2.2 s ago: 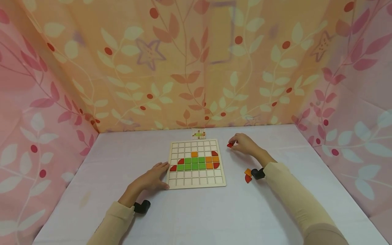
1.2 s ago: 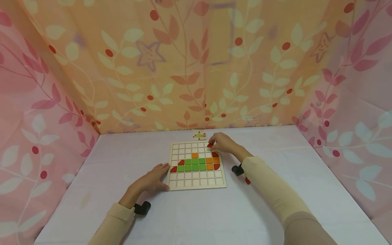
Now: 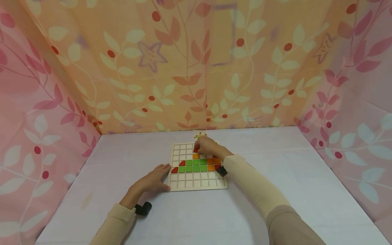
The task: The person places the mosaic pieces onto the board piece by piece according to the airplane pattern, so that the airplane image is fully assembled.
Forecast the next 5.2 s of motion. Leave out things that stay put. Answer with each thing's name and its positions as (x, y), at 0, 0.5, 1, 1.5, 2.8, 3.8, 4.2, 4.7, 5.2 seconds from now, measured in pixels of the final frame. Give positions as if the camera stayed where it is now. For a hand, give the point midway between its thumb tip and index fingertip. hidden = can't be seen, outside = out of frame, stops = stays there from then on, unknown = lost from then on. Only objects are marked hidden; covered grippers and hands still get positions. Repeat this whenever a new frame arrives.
right hand: (195, 151) (195, 152) (194, 151) (195, 149) (227, 159) (249, 177) (253, 178) stops

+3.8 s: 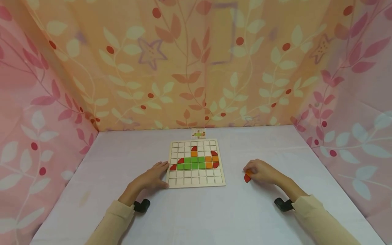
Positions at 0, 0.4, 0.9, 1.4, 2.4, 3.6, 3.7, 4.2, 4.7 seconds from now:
orange square mosaic piece: (249, 173) (250, 173) (249, 173) (250, 174) (223, 167) (194, 172) stops
right hand: (246, 175) (250, 175) (250, 176) (250, 176) (221, 170) (193, 174) stops

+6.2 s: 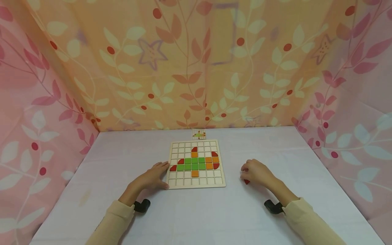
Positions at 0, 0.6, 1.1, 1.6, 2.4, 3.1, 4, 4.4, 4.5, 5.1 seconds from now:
red quarter-circle mosaic piece: (246, 182) (247, 178) (246, 177) (241, 174) (224, 170) (203, 173) (195, 181) stops
right hand: (241, 176) (247, 182) (246, 181) (242, 177) (224, 173) (203, 176) (193, 185) stops

